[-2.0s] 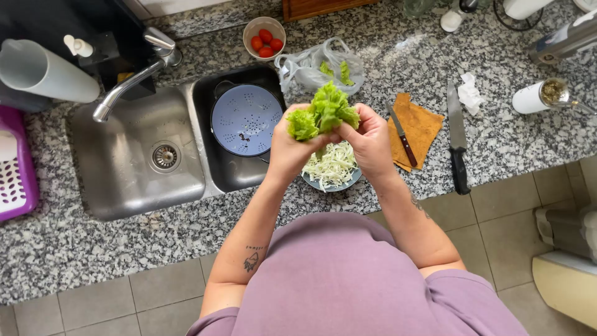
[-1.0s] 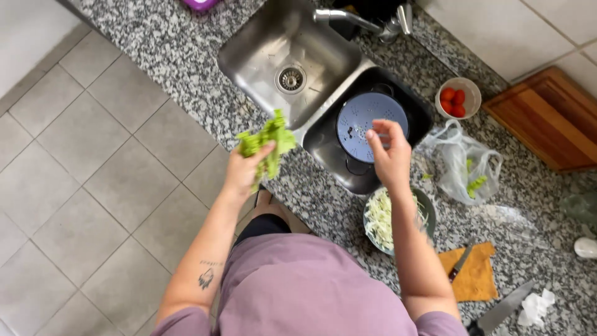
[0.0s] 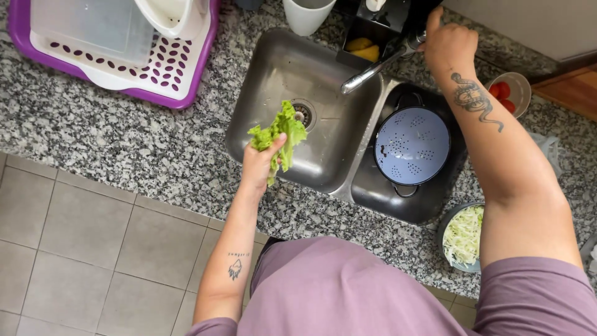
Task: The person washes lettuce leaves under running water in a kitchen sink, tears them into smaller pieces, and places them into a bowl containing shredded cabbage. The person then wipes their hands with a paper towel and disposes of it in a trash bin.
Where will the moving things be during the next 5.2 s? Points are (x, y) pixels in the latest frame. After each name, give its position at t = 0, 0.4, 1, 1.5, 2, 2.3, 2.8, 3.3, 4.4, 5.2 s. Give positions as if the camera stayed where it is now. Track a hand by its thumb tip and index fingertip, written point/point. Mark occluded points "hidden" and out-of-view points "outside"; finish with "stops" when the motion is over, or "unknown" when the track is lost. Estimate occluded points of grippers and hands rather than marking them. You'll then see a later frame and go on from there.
bunch of green lettuce leaves: (280, 135) (317, 109) (296, 91) (304, 107) (298, 100) (324, 96) (314, 99) (331, 104) (332, 107) (331, 101)
chrome faucet lever handle: (427, 33) (432, 33) (441, 35) stops
left hand: (285, 137)/(284, 137) (324, 108)/(320, 113) (305, 87)/(290, 89) (314, 97)/(302, 99) (312, 104)/(298, 89) (335, 100)/(322, 89) (329, 95)/(313, 89) (337, 96)/(323, 79) (337, 97)/(330, 101) (327, 122)/(335, 100)
right hand: (420, 44)/(441, 6) (409, 51)/(454, 9) (326, 90)/(321, 102) (351, 100)/(353, 101) (324, 89)/(327, 87) (337, 104)/(343, 99) (320, 99)/(329, 96) (356, 98)/(353, 102) (361, 87)/(357, 89) (337, 88)/(336, 86)

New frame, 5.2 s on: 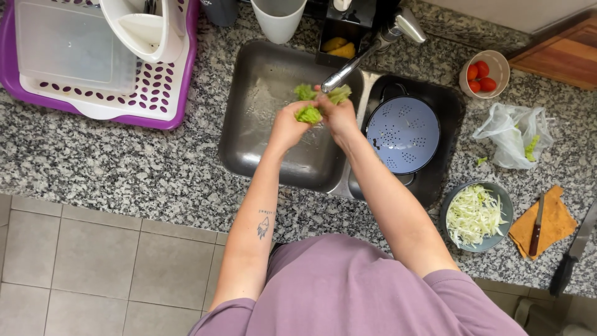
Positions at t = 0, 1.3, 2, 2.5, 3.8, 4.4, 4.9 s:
left hand: (313, 125)/(318, 103) (305, 103)/(294, 85) (301, 98)/(293, 103) (297, 99)/(292, 97) (304, 102)/(296, 83) (304, 98)/(298, 90) (312, 100)/(299, 86)
right hand: (317, 91)/(317, 89) (330, 96)/(331, 95) (315, 106)/(322, 99) (310, 100)/(310, 102) (314, 100)/(320, 97) (321, 94)/(328, 86) (323, 93)/(325, 89)

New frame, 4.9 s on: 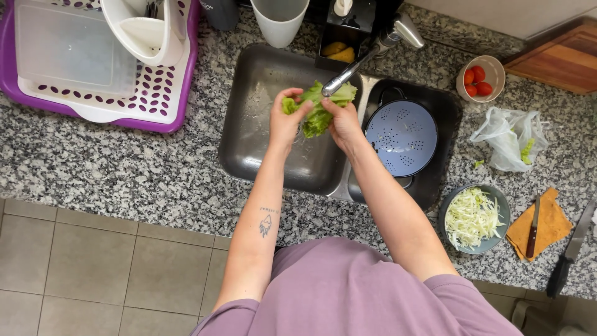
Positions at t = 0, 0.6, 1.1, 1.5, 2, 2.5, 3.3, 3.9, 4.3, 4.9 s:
bunch of green lettuce leaves: (320, 106) (317, 111) (323, 110) (316, 113) (325, 110) (324, 110) (316, 115) (309, 120) (308, 116) (309, 92)
left hand: (312, 104)/(300, 90) (313, 96)/(303, 89) (317, 104)/(311, 89) (310, 106)/(306, 97) (324, 99)/(314, 89) (305, 98)/(315, 88) (304, 91)/(312, 81) (308, 102)/(307, 96) (303, 99)/(302, 94) (292, 76)/(311, 81)
right hand: (323, 97)/(325, 93) (314, 103)/(320, 96) (321, 99)/(326, 96) (313, 102)/(318, 99) (319, 102)/(327, 95) (316, 102)/(327, 94) (304, 111)/(309, 101) (311, 97)/(308, 100) (316, 95)/(317, 100) (309, 87)/(317, 79)

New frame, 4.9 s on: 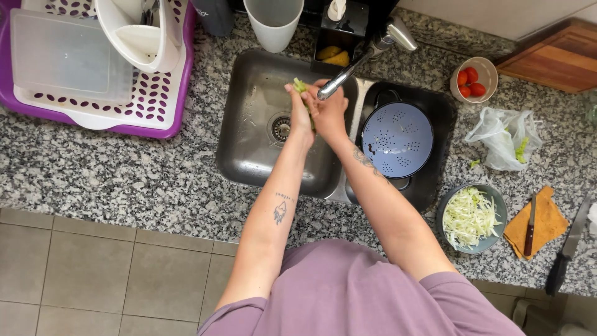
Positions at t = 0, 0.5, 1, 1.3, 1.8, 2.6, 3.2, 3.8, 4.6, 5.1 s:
bunch of green lettuce leaves: (304, 95) (309, 99) (304, 99) (303, 97) (313, 104) (313, 110) (297, 109) (309, 111) stops
left hand: (287, 80)/(307, 84) (305, 76)/(311, 75) (314, 89)/(315, 86) (312, 91)/(313, 84) (316, 88)/(316, 86) (301, 85)/(315, 91) (282, 98)/(291, 90) (302, 96)/(310, 95) (303, 99)/(308, 92) (310, 117)/(308, 100)
right hand: (304, 91)/(312, 82) (324, 95)/(303, 103) (318, 103)/(313, 114) (306, 107)/(311, 105) (320, 106)/(331, 97) (377, 88)/(377, 75) (307, 115)/(312, 106) (331, 114)/(331, 111) (319, 113)/(318, 112) (326, 114)/(323, 114)

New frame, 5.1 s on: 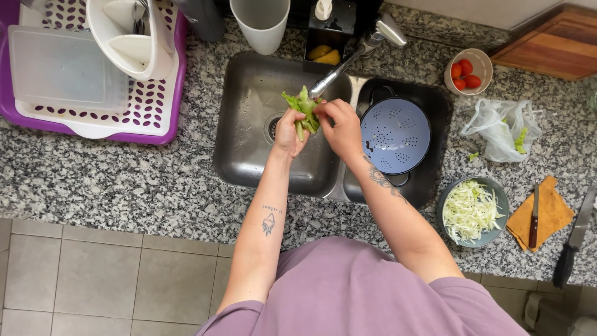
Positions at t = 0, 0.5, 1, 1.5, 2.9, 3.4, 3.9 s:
bunch of green lettuce leaves: (302, 109) (303, 109) (302, 108) (302, 107) (279, 119) (325, 149) (265, 151)
left hand: (305, 116)/(303, 99) (308, 111)/(307, 92) (308, 110)/(304, 91) (311, 110)/(304, 97) (298, 112)/(291, 120) (324, 117)/(327, 126) (270, 124)/(272, 133)
right hand: (318, 112)/(315, 112) (318, 114)/(314, 111) (312, 114)/(314, 112) (317, 116)/(316, 115) (346, 151)/(348, 140) (333, 179)/(346, 154) (479, 204)/(480, 207)

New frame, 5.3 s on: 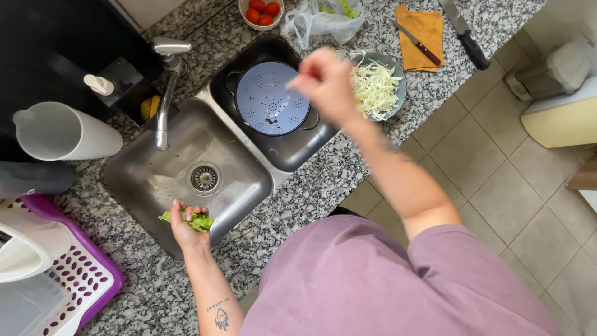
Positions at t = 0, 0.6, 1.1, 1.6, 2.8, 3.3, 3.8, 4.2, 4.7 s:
bunch of green lettuce leaves: (191, 220) (188, 223) (193, 209) (155, 204) (166, 201) (157, 215) (156, 215) (169, 197) (156, 218)
left hand: (177, 202)/(182, 207) (171, 205)/(176, 210) (181, 189)/(187, 189) (139, 185)/(162, 203) (121, 190)/(147, 194) (115, 198)/(143, 202) (112, 197)/(143, 201) (147, 178)/(183, 178) (93, 213)/(147, 210)
right hand: (288, 81)/(305, 79) (363, 47)/(371, 46) (393, 91)/(387, 65) (223, 80)/(192, 45) (188, 211)/(179, 202) (184, 214)/(184, 211) (183, 194)/(188, 194) (179, 195)/(182, 193) (194, 177)/(218, 174)

